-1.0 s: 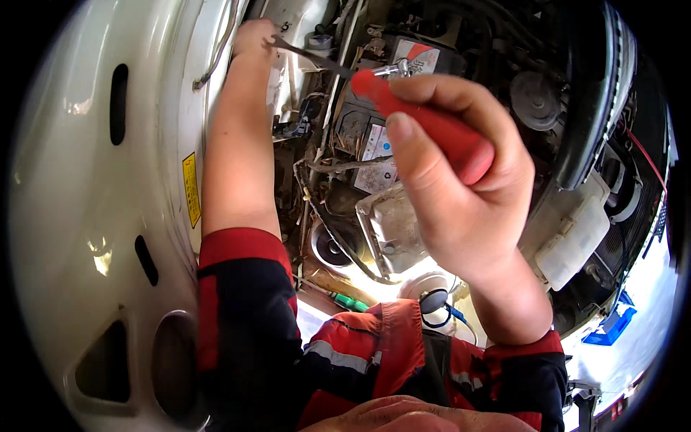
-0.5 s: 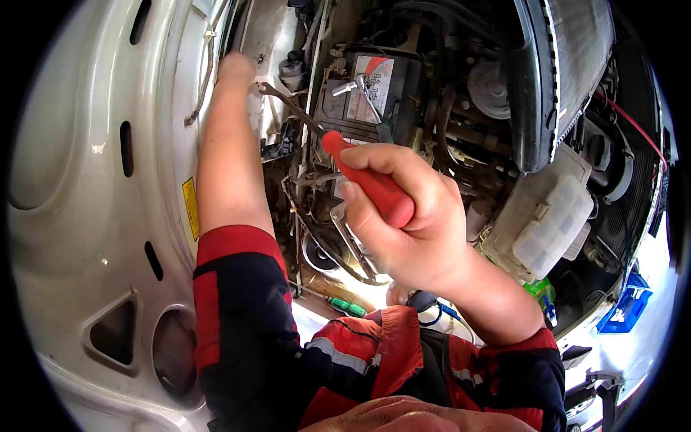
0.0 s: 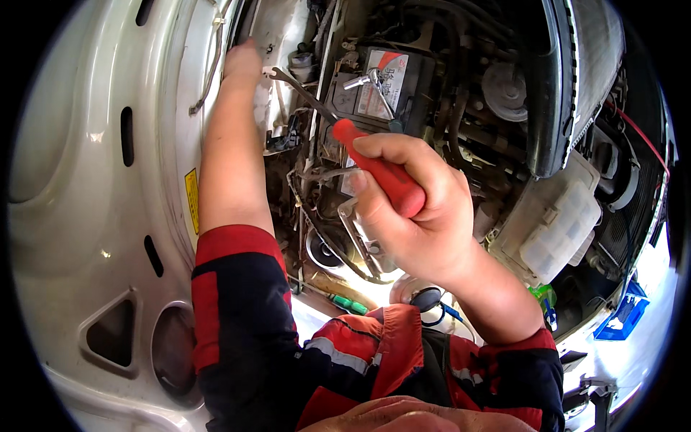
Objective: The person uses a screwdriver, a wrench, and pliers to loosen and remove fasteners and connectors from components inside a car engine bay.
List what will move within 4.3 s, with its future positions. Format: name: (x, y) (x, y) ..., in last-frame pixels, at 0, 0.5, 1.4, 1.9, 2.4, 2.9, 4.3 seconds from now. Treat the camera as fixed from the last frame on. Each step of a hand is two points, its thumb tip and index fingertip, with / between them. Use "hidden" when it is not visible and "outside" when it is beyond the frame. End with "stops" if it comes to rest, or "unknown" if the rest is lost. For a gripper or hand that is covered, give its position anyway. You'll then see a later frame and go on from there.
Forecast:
left hand: (248, 55)/(249, 43) (252, 55)/(251, 52) (254, 41)/(248, 46) (250, 46)/(244, 52) (248, 47)/(239, 55) (249, 48)/(243, 54) (252, 50)/(246, 56)

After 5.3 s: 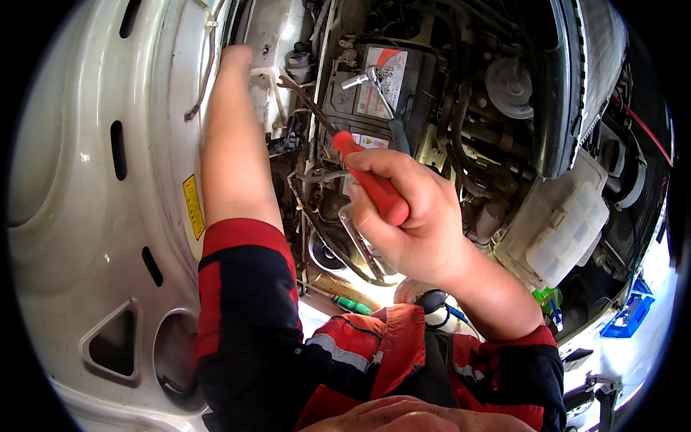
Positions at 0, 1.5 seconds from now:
red-handled forked clip removal tool: (350, 150) (491, 317)
left hand: (241, 51)/(243, 51) (289, 181)/(302, 182)
right hand: (353, 194)/(353, 162) (495, 345)/(504, 321)

